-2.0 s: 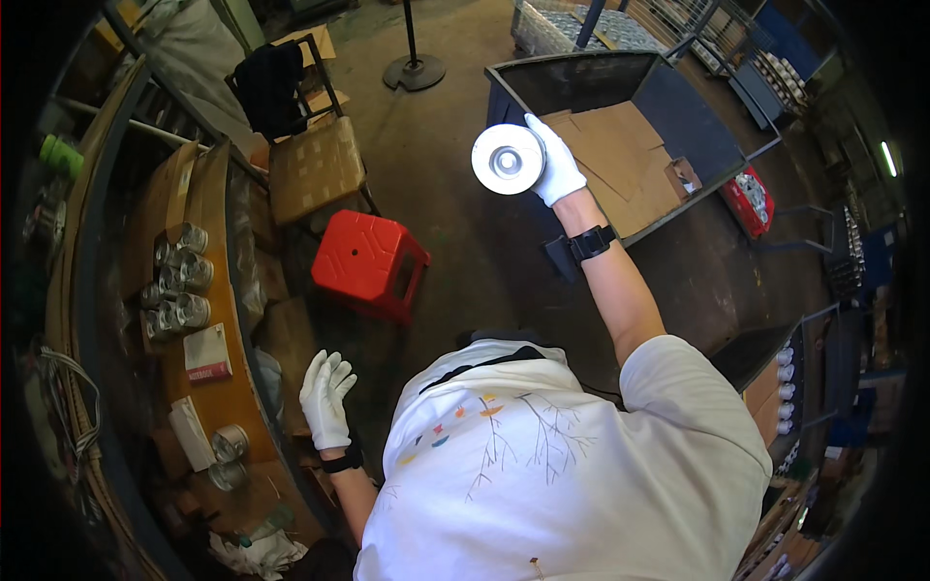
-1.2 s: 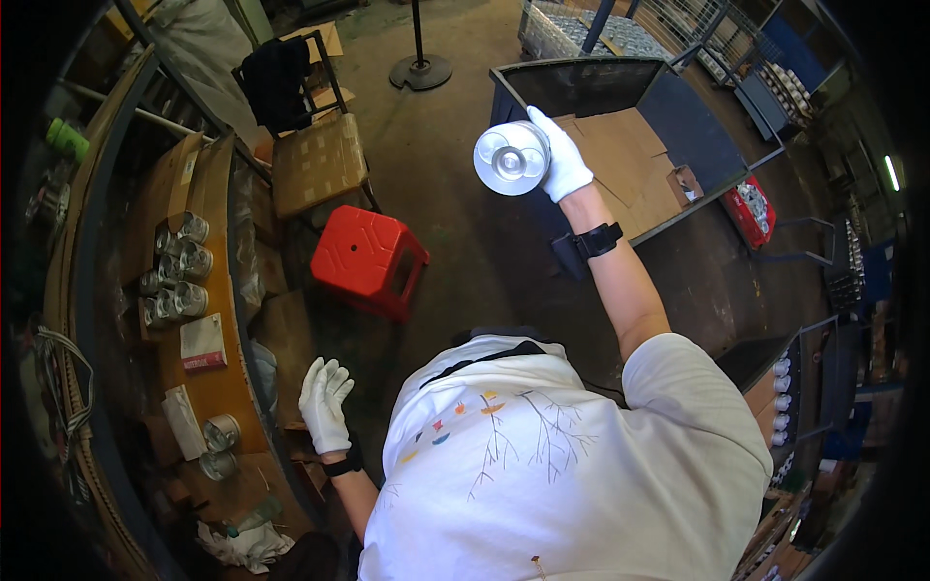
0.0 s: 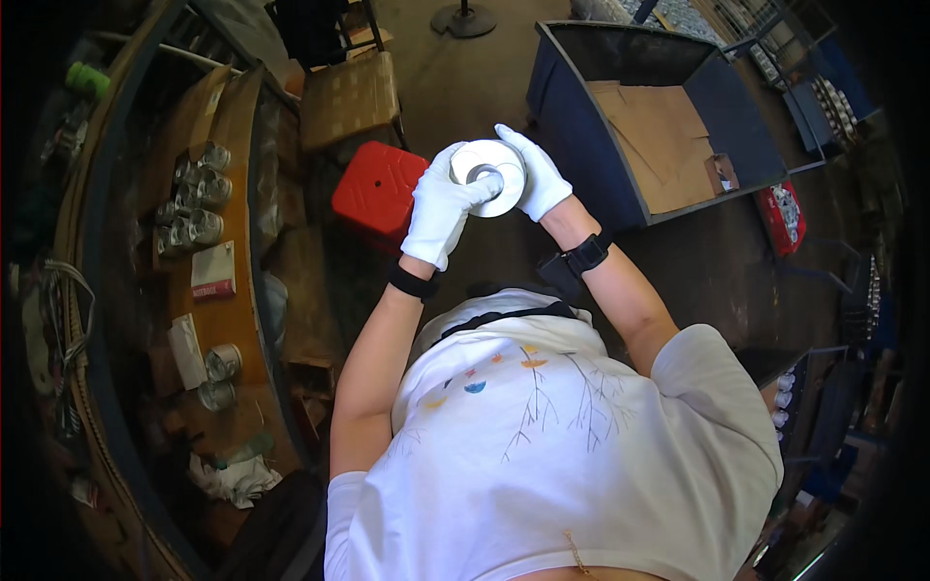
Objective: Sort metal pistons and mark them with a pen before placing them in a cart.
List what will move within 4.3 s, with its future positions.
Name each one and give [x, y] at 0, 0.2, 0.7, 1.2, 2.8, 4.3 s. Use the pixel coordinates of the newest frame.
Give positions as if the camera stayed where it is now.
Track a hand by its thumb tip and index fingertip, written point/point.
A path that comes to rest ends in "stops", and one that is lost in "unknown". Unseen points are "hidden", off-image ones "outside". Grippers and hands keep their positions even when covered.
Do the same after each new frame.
silver metal piston: [487, 177] [490, 182] [485, 184] [494, 186] [481, 200] [446, 229]
left hand: [496, 180]/[479, 148] [489, 185]/[472, 152] [477, 184]/[461, 153] [492, 206]/[466, 162] [492, 202]/[462, 198] [432, 207]/[418, 219]
right hand: [504, 128]/[485, 140] [504, 132]/[486, 144] [497, 133]/[481, 144] [495, 142]/[481, 154] [457, 157]/[458, 176] [429, 178]/[429, 190]

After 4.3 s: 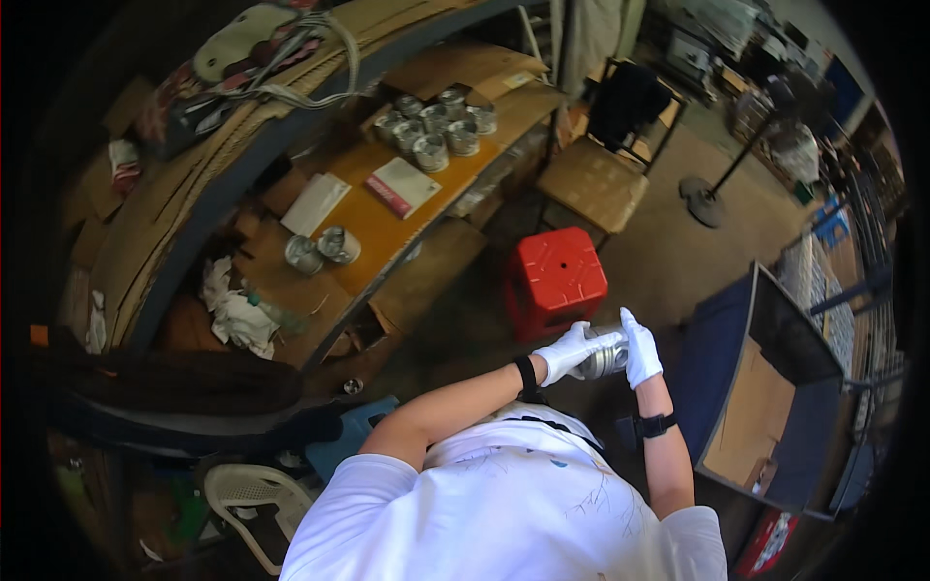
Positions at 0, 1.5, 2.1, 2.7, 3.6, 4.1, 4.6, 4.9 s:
silver metal piston: [600, 353] [381, 148] [375, 158] stops
silver metal piston: [408, 106] [408, 106] [408, 106] [408, 106] [408, 106] [403, 119] [405, 109] [424, 85]
flattened brown cardboard box: [458, 68] [458, 68] [458, 68] [489, 66] stops
left hand: [618, 335]/[587, 327] [393, 147]/[370, 143] [385, 159]/[359, 153] [408, 97]/[411, 100] [408, 67]/[415, 69] [414, 120]/[398, 100] [416, 114]/[397, 95] [433, 96]/[408, 71]
right hand: [624, 311]/[613, 317] [599, 250]/[595, 263] [573, 250]/[570, 262] [568, 255]/[566, 266] [566, 279]/[565, 288] [566, 280]/[564, 290] [565, 276]/[562, 286] [576, 246]/[571, 258]

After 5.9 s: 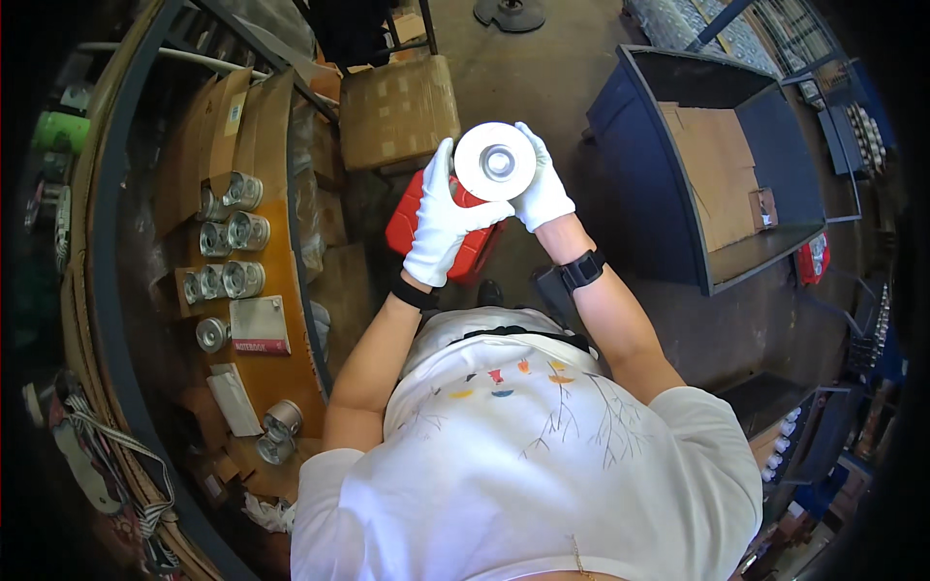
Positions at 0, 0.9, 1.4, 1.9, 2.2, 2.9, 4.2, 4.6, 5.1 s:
silver metal piston: [496, 161] [492, 180] [484, 182] [483, 187] [482, 194] [487, 194] [515, 186] [499, 210] [493, 211]
left hand: [508, 211]/[449, 143] [494, 184]/[482, 154] [476, 181]/[469, 157] [485, 202]/[473, 162] [492, 198]/[470, 165] [486, 207]/[474, 170] [464, 178]/[495, 179] [467, 178]/[503, 183] [459, 184]/[492, 182]
right hand: [523, 127]/[502, 133] [518, 138]/[495, 143] [507, 139]/[487, 145] [502, 141]/[480, 147] [503, 148]/[482, 154] [504, 145]/[484, 154] [499, 160]/[488, 168] [500, 156]/[486, 161] [482, 166]/[473, 178]

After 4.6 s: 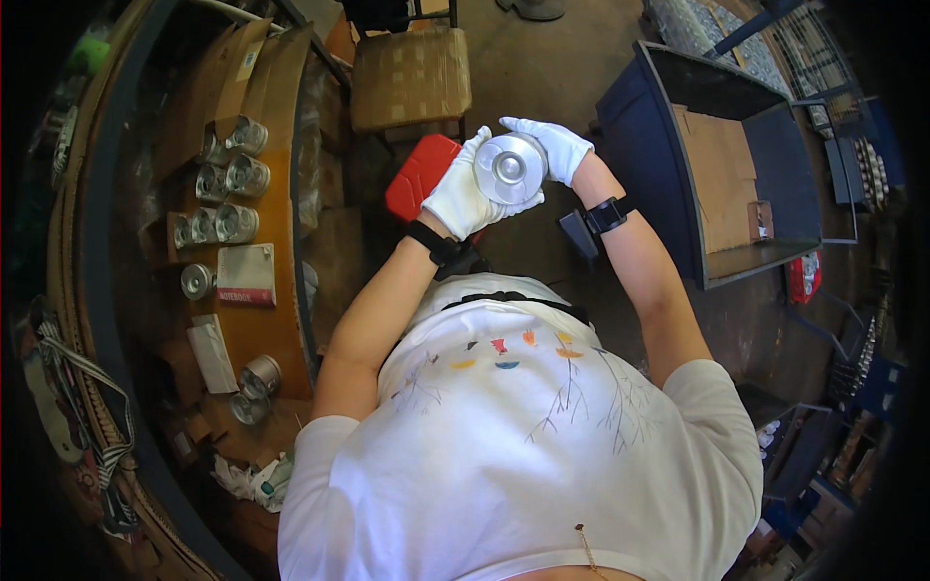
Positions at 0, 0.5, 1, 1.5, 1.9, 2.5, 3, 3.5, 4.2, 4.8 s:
silver metal piston: [510, 168] [503, 169] [491, 166] [469, 158] [462, 154] [464, 155] [455, 147] [477, 137] [497, 127] [509, 120]
left hand: [482, 132]/[517, 142] [473, 138]/[506, 139] [459, 140]/[490, 137] [435, 137]/[473, 129] [424, 137]/[463, 126] [427, 134]/[468, 130] [421, 127]/[460, 120] [444, 110]/[482, 110] [472, 92]/[511, 99] [486, 84]/[524, 94]
right hand: [515, 119]/[500, 123] [496, 126]/[486, 137] [492, 133]/[481, 135] [488, 122]/[477, 126] [488, 126]/[479, 125] [469, 147]/[478, 120] [485, 148]/[482, 114] [507, 145]/[506, 112] [527, 146]/[531, 109] [537, 144]/[544, 107]

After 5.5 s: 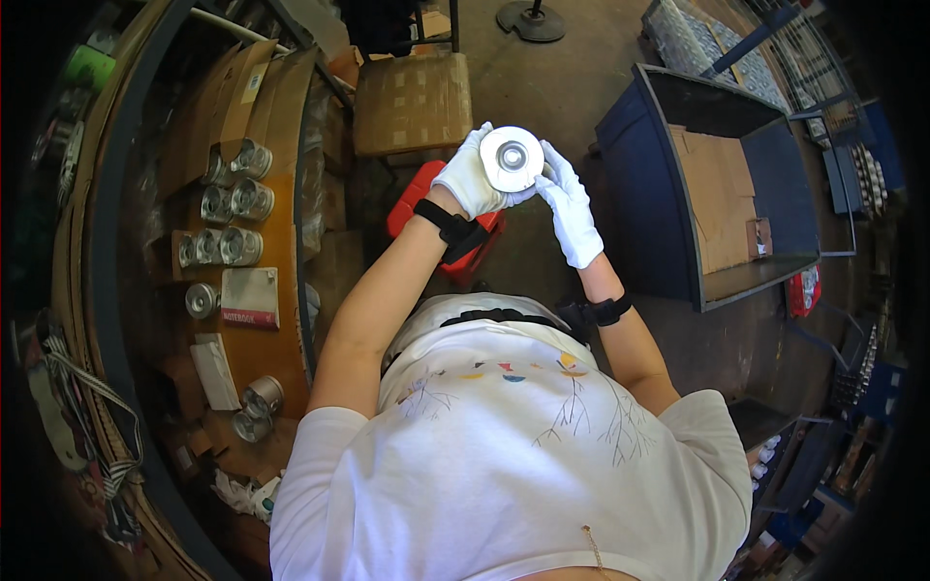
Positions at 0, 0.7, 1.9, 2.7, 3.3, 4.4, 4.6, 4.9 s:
silver metal piston: [511, 158] [507, 163] [507, 168] [467, 164] [437, 164] [491, 189] [493, 197] [471, 208]
left hand: [486, 126]/[521, 134] [483, 130]/[521, 136] [486, 128]/[522, 139] [439, 139]/[468, 140] [402, 146]/[433, 141] [458, 155]/[493, 159] [457, 165]/[502, 177] [429, 184]/[453, 193]
right hand: [539, 180]/[544, 146] [539, 187]/[544, 149] [538, 200]/[542, 159] [536, 202]/[528, 180] [517, 202]/[506, 189] [519, 151]/[502, 152] [513, 156]/[499, 155] [488, 164]/[473, 168]

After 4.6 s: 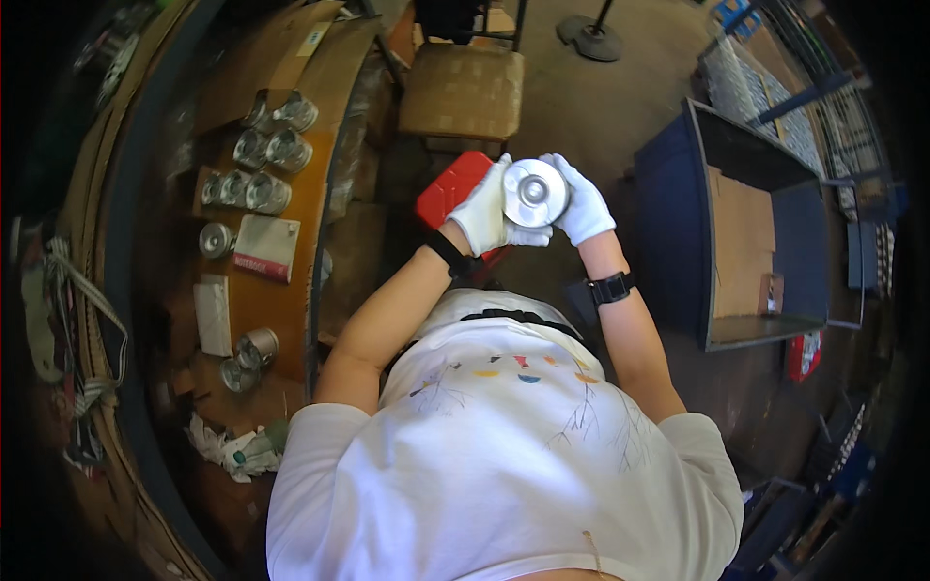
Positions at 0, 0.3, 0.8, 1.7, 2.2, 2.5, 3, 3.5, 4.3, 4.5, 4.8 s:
silver metal piston: [533, 193] [510, 199] [476, 198] [521, 206] [527, 209] [531, 208] [541, 209] [544, 209] [543, 212] [547, 205] [562, 194]
left hand: [507, 153]/[546, 176] [477, 165]/[495, 181] [501, 231]/[440, 163] [518, 252]/[491, 174] [524, 257]/[498, 181] [527, 258]/[503, 181] [537, 263]/[513, 187] unknown
right hand: [560, 158]/[546, 155] [534, 160]/[518, 162] [494, 158]/[481, 162] [545, 172]/[532, 173] [552, 171]/[537, 171] [556, 171]/[540, 170] [566, 177]/[554, 175] [571, 176]/[556, 174] [571, 180]/[557, 178] [576, 174]/[563, 173] [593, 165]/[580, 162]

